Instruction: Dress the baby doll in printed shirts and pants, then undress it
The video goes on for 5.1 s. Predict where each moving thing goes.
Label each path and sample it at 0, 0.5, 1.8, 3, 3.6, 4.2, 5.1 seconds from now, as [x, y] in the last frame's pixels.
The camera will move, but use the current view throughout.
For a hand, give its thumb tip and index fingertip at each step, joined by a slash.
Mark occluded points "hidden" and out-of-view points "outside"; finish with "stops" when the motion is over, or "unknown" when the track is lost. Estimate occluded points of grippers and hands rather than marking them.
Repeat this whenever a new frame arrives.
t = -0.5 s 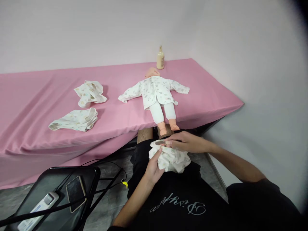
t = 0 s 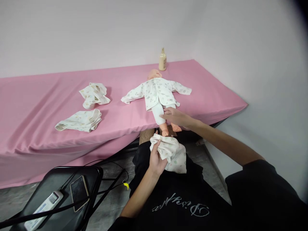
white printed baby pants: [171, 153] [171, 146] [168, 142] [167, 137] [167, 138] [166, 137] [172, 138]
left hand: [161, 140]/[163, 135] [160, 133]/[164, 130] [158, 124]/[163, 125] [163, 134]/[162, 130] [160, 128]/[159, 127] [159, 128]/[157, 132] [167, 125]/[165, 119]

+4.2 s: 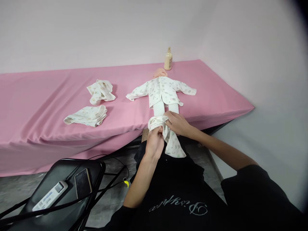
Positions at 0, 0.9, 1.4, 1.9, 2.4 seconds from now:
white printed baby pants: [168, 135] [175, 137] [172, 135] [176, 132] [173, 129]
left hand: [162, 127]/[160, 130] [171, 124]/[169, 117] [171, 115]/[168, 117] [171, 106]/[163, 110] [174, 116]/[167, 113]
right hand: [168, 120]/[164, 119] [183, 140]/[182, 134] [177, 138]/[179, 141] [190, 130]/[189, 135] [183, 131]/[178, 131]

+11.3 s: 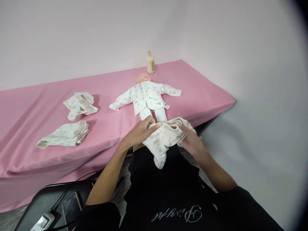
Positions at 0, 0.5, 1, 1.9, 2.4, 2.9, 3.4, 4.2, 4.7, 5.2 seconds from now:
white printed baby pants: [165, 137] [166, 142] [164, 140] [162, 147] [163, 147] [158, 137] [161, 135] [161, 133] [163, 129] [163, 125]
left hand: [160, 125]/[152, 129] [156, 135]/[149, 137] [152, 132]/[146, 136] [153, 130]/[149, 133] [151, 126]/[148, 129] [146, 116]/[144, 121] [148, 117]/[142, 122] [148, 117]/[142, 120] [162, 118]/[167, 119] [159, 116]/[167, 114]
right hand: [177, 125]/[175, 123] [175, 133]/[172, 130] [176, 132]/[172, 129] [166, 157]/[164, 145] [164, 157]/[164, 146] [163, 131]/[163, 127] [173, 128]/[172, 125] [175, 126]/[173, 126] [175, 122]/[170, 119] [170, 107]/[166, 108]

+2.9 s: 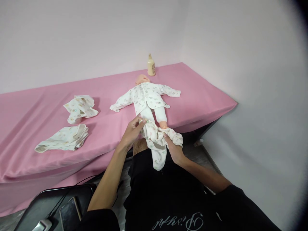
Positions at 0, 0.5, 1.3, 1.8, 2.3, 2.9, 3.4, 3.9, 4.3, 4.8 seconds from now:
white printed baby pants: [159, 141] [162, 139] [162, 137] [164, 133] [164, 129] [163, 132] stops
left hand: [146, 120]/[144, 125] [149, 121]/[142, 126] [148, 121]/[142, 123] [162, 121]/[168, 123] [160, 120]/[168, 118] [163, 124]/[166, 117] [161, 121]/[162, 115] [164, 120]/[162, 113] [161, 119]/[161, 113] [159, 121]/[160, 117]
right hand: [164, 135]/[164, 130] [174, 132]/[173, 129] [176, 130]/[174, 130] [176, 126]/[171, 122] [171, 111]/[167, 111] [168, 113]/[164, 112] [171, 125]/[165, 124] [169, 116]/[168, 123] [168, 115]/[165, 122] [168, 127]/[164, 125]

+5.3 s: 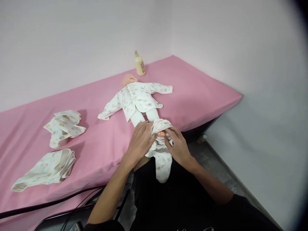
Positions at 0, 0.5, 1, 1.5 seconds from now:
left hand: [154, 134]/[156, 125] [161, 136]/[157, 114] [150, 127]/[153, 115] [143, 149]/[140, 143]
right hand: [167, 138]/[163, 130] [160, 140]/[155, 114] [159, 125]/[155, 113] [171, 150]/[170, 150]

